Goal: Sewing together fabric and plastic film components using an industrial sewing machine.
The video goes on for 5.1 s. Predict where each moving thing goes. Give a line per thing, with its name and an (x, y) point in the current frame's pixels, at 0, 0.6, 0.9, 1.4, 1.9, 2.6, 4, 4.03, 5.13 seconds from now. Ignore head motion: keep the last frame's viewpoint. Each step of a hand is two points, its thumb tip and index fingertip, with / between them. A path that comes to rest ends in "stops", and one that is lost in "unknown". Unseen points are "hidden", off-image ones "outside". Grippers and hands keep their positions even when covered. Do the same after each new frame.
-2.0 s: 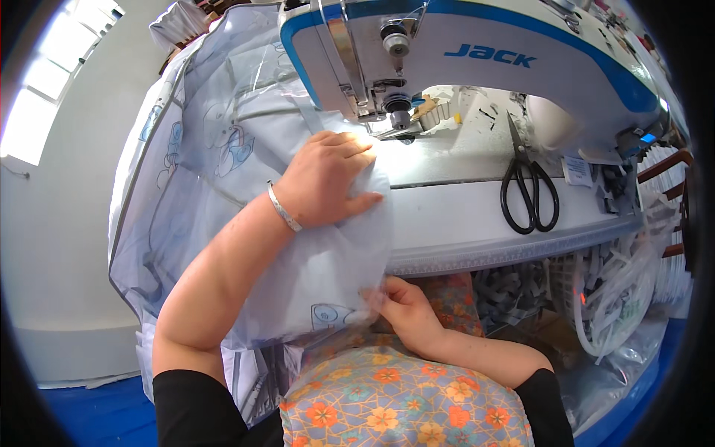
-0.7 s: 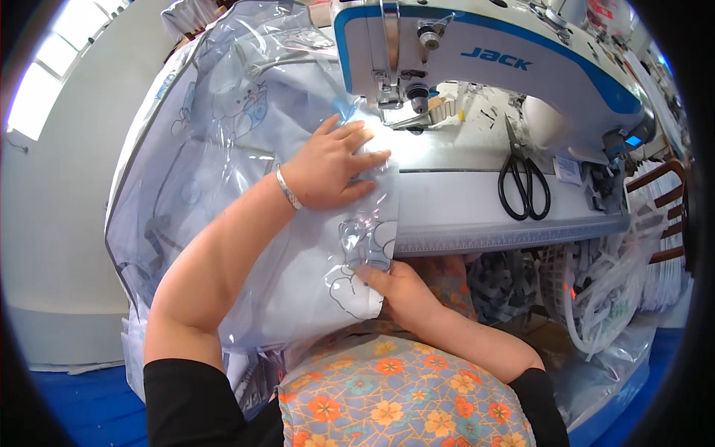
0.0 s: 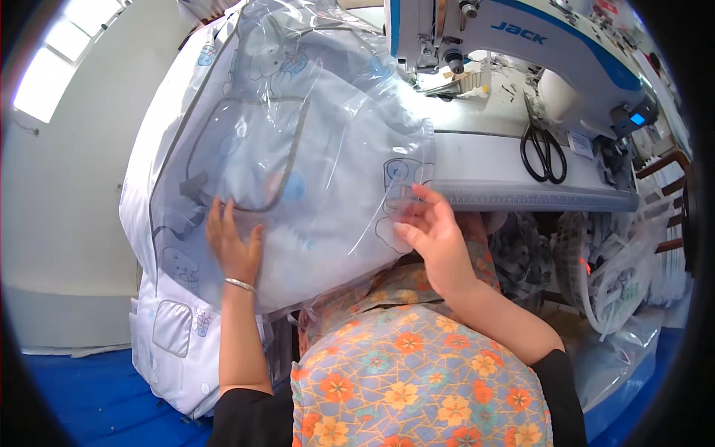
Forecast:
pale printed fabric cover with clear plastic film: (288, 168) (274, 163) (269, 156) (274, 156) (283, 150) (291, 159) (304, 131) (305, 132) (331, 118)
left hand: (255, 222)/(229, 200) (201, 183)/(203, 174) (159, 116)/(166, 117) (169, 121)/(176, 117) (220, 125)/(224, 119) (418, 189)/(416, 154) (408, 163)/(420, 120) (403, 162)/(419, 122) (415, 202)/(422, 146)
right hand: (405, 224)/(412, 186) (394, 240)/(377, 232) (358, 231)/(315, 219) (312, 228)/(291, 215) (419, 260)/(406, 252) (376, 305)/(363, 290) (422, 226)/(414, 220) (424, 226)/(416, 220) (460, 240)/(451, 234)

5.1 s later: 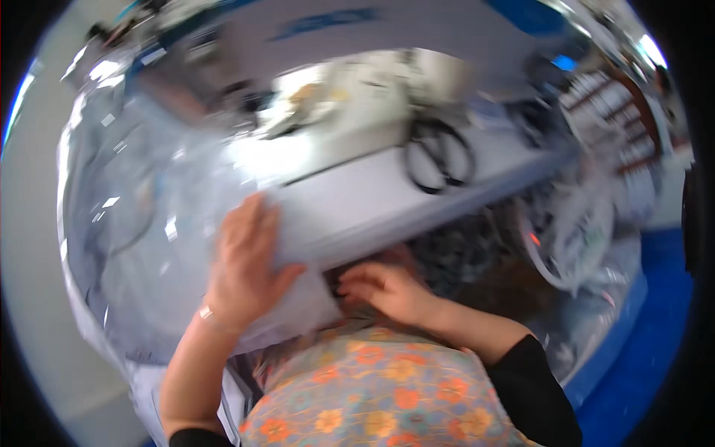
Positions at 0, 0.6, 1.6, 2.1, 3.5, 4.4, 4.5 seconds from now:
pale printed fabric cover with clear plastic film: (173, 223) (166, 236) (149, 225) (151, 222) (152, 229) (162, 244) (163, 244)
long grey webbing strap: hidden (548, 196) (266, 178) hidden (212, 141) (177, 206) (177, 206)
left hand: (294, 266)/(276, 208) (259, 241)/(264, 224) (248, 220)/(260, 212) (258, 199)/(251, 200) (243, 198)/(256, 163) (285, 240)/(285, 202) (283, 241)/(282, 201)
right hand: (361, 282)/(352, 275) (551, 202)/(549, 203) (223, 297)/(214, 299) (261, 223)/(247, 188) (327, 258)/(298, 246) (328, 286)/(315, 288) (334, 280)/(319, 279)

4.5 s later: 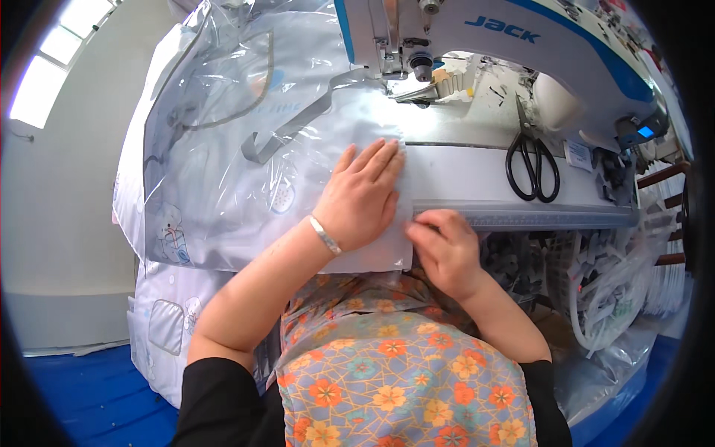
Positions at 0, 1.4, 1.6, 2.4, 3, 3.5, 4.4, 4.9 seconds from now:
pale printed fabric cover with clear plastic film: (268, 151) (265, 97) (264, 94) (269, 96) (274, 96) (268, 100) (255, 88) (250, 93)
black scissors: (530, 152) (530, 152) (530, 152) (504, 166) (460, 142) (521, 157) stops
long grey webbing strap: (297, 123) (293, 55) (299, 46) hidden hidden hidden hidden hidden
left hand: (386, 191)/(399, 157) (381, 154)/(392, 129) (380, 157)/(394, 132) (387, 175)/(393, 164) (383, 170)/(392, 154) (390, 224)/(393, 210) (361, 128)/(375, 116) (195, 193)/(203, 177)
right hand: (416, 245)/(406, 237) (403, 192)/(391, 176) (404, 177)/(393, 161) (505, 191)/(488, 151) (456, 164)/(442, 149) (519, 186)/(513, 152) (407, 141)/(392, 122) (404, 151)/(392, 130)

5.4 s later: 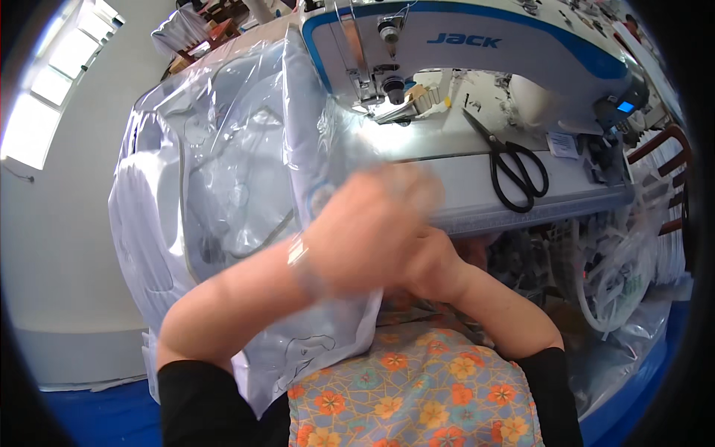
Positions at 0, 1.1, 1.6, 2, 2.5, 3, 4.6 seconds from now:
pale printed fabric cover with clear plastic film: (246, 196) (251, 192) (249, 185) (250, 180) (247, 177) (241, 170) (243, 168)
left hand: (415, 246)/(423, 197) (367, 197)/(380, 162) (364, 183)/(372, 152) (365, 188)/(376, 156) (368, 164)/(375, 140) (372, 158)/(375, 143) (331, 268)/(337, 251)
right hand: (389, 270)/(378, 261) (410, 220)/(394, 211) (387, 302)/(372, 290) (374, 294)/(356, 283) (375, 285)/(356, 280) (385, 251)/(370, 240) (389, 165)/(375, 141)

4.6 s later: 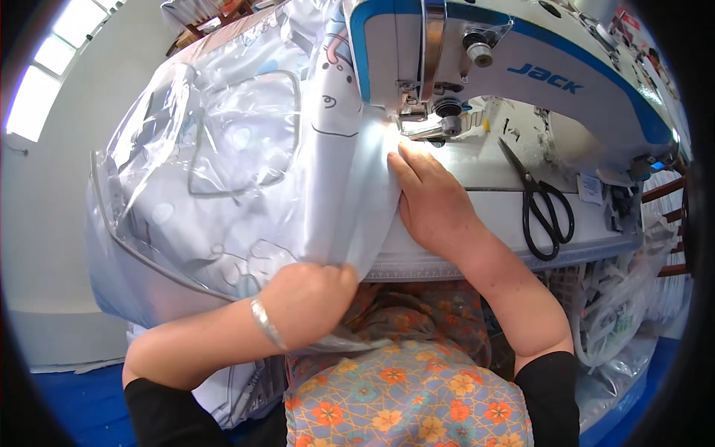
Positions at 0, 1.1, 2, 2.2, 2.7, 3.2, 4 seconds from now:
pale printed fabric cover with clear plastic film: (240, 179) (214, 224) (248, 234) (248, 243) (232, 249) (223, 221) (259, 192)
long grey webbing strap: hidden hidden (215, 88) (182, 128) (173, 145) (175, 135) hidden
left hand: (335, 297)/(342, 277) (129, 420)/(95, 417) (165, 300)/(160, 292) (174, 329)/(173, 321) (385, 241)/(393, 206) (396, 204)/(399, 177) (379, 166)/(386, 153)
right hand: (407, 186)/(394, 158) (265, 297)/(231, 280) (370, 368)/(343, 366) (369, 363)/(343, 361) (386, 344)/(372, 340) (388, 276)/(373, 271) (607, 224)/(614, 217)

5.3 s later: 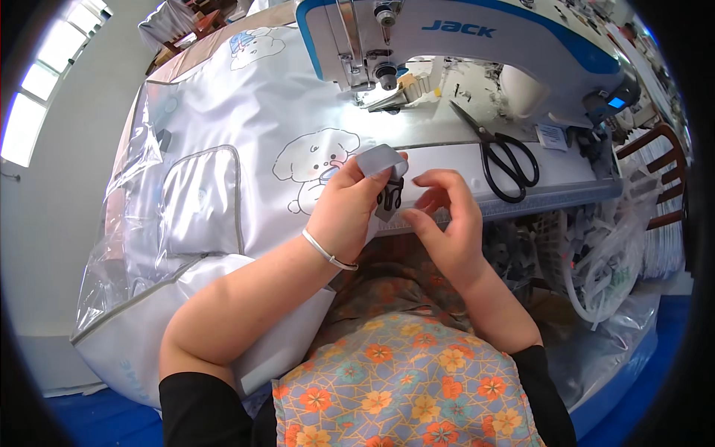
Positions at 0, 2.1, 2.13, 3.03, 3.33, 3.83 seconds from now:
pale printed fabric cover with clear plastic film: (223, 201) (230, 200) (230, 199) (233, 189) (217, 196) (214, 231)
black buckle with short grey strap: (385, 184) (332, 117) (331, 116) (327, 103) (311, 106) (311, 106)
left hand: (385, 165)/(398, 156) (357, 145)/(367, 124) (357, 145)/(366, 124) (359, 137)/(367, 121) (325, 165)/(334, 143) (209, 390)/(154, 388)
right hand: (402, 219)/(414, 188) (378, 124)/(385, 123) (379, 123)/(385, 121) (411, 86)/(414, 78) (397, 209)/(392, 204) (314, 268)/(307, 248)

